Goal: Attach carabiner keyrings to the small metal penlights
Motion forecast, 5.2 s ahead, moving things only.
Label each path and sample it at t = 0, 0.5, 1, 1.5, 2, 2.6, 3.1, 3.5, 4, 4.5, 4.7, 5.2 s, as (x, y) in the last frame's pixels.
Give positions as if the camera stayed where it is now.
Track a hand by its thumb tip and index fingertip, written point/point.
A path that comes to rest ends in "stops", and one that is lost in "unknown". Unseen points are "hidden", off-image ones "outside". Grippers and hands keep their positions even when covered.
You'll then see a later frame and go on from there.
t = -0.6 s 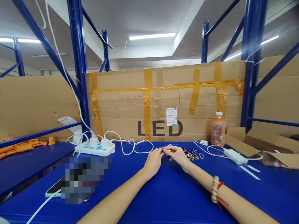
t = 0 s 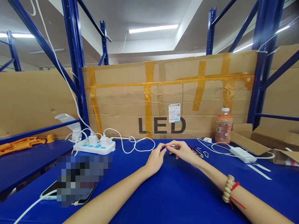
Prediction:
purple metal penlight: (165, 148) (168, 149) (167, 153) (167, 150) (164, 149) (159, 149) (158, 148) (158, 147) (158, 146) (151, 144) (148, 144) (150, 148)
purple carabiner keyring: hidden hidden hidden hidden hidden hidden (194, 147) (194, 148) (183, 140) (172, 148) (171, 161) (172, 162)
left hand: (166, 149)/(169, 147) (169, 150)/(171, 153) (169, 154)/(169, 157) (169, 152)/(168, 155) (167, 149)/(167, 151) (163, 146)/(163, 148) unknown
right hand: (166, 147)/(164, 147) (171, 151)/(168, 150) (170, 154)/(171, 155) (169, 152)/(169, 153) (169, 150)/(164, 148) (188, 141)/(183, 137) (193, 150)/(194, 149) (196, 151)/(194, 150) (184, 138)/(182, 137) (173, 147)/(172, 148) (169, 154)/(169, 156) (158, 139)/(158, 137)

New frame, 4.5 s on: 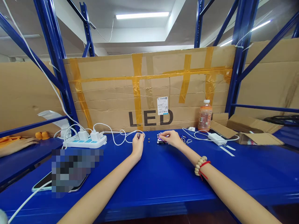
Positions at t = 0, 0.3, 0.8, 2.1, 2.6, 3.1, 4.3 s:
purple metal penlight: (139, 136) (136, 136) (138, 139) (140, 140) (140, 138) (140, 137) (145, 138)
purple carabiner keyring: (159, 138) (158, 149) stops
left hand: (144, 133)/(142, 138) (140, 132)/(138, 139) (137, 134)/(138, 140) (139, 135)/(142, 140) unknown
right hand: (160, 137)/(159, 138) (156, 143)/(156, 145) (147, 131)/(147, 129) (142, 142)/(141, 140) (144, 142)/(144, 141) (150, 137)/(148, 134) (149, 135)/(148, 135)

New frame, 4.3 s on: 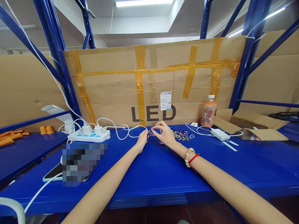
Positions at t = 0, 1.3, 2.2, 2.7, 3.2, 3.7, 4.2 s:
left hand: (149, 128)/(151, 134) (150, 127)/(151, 135) (148, 129)/(148, 133) (149, 131)/(149, 135) (151, 128)/(153, 132) (154, 131)/(154, 131) (154, 132)/(156, 130)
right hand: (153, 130)/(152, 130) (152, 134)/(151, 134) (152, 140)/(150, 135) (153, 139)/(150, 139) (153, 140)/(152, 141) (154, 129)/(153, 130) (154, 130)/(153, 129)

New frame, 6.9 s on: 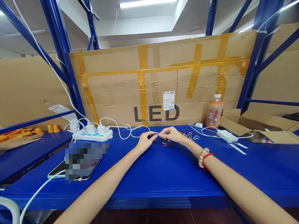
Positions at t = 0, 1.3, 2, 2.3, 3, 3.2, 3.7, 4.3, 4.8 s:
purple metal penlight: (154, 135) (154, 134) (155, 137) (155, 139) (152, 136) (149, 135) (147, 136) (146, 138) (146, 131)
left hand: (158, 135)/(159, 134) (158, 134)/(158, 139) (159, 137)/(157, 138) (158, 140)/(158, 140) (156, 136)/(157, 135) (153, 133)/(154, 133) (152, 136)/(152, 136) (147, 140)/(146, 137) (147, 134)/(150, 129)
right hand: (158, 135)/(159, 137) (158, 133)/(157, 133) (158, 135)/(162, 137) (153, 138)/(161, 139) (156, 130)/(159, 136) (155, 135)/(159, 138) (153, 143)/(157, 143) (156, 145)/(157, 144) (158, 139)/(155, 137)

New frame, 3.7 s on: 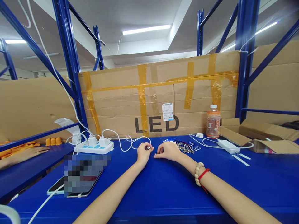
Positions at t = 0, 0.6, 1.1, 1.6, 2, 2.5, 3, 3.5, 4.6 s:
purple metal penlight: (148, 147) (147, 150) (147, 142) (148, 142) (151, 144) (152, 144) (146, 138) stops
left hand: (153, 148)/(153, 148) (148, 152)/(147, 149) (148, 146)/(150, 140) (148, 145)/(153, 140) (151, 147)/(154, 141) (152, 148)/(157, 142) (148, 139)/(150, 138) (148, 137)/(146, 136) (151, 137)/(148, 136)
right hand: (154, 155)/(158, 155) (157, 157)/(157, 156) (158, 151)/(155, 149) (156, 144)/(154, 142) (153, 145)/(153, 143) (154, 144)/(153, 143) (153, 153)/(149, 152) (146, 165)/(142, 154) (149, 158)/(149, 158)

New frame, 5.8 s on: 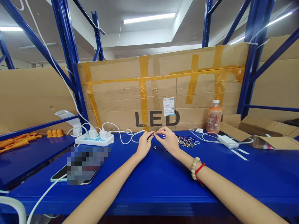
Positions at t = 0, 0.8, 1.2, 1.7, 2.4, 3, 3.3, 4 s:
purple metal penlight: (151, 136) (149, 135) (149, 136) (149, 139) (154, 138) (154, 137) (155, 139) (156, 141)
small metal end cap: (155, 147) (155, 147) (153, 147) (153, 146) (156, 137) (156, 136) (158, 138) (159, 140)
left hand: (153, 135)/(156, 132) (151, 136)/(153, 134) (150, 133)/(153, 133) (151, 136)/(153, 136) (155, 139)/(158, 138) (155, 137)/(159, 137) (156, 140)/(158, 142) (156, 141)/(158, 142)
right hand: (156, 133)/(155, 133) (154, 144)/(153, 144) (154, 148)/(152, 148) (151, 146)/(155, 146) (156, 137)/(155, 137) (157, 139)/(156, 137) (159, 141)/(158, 139) (158, 142)/(160, 142)

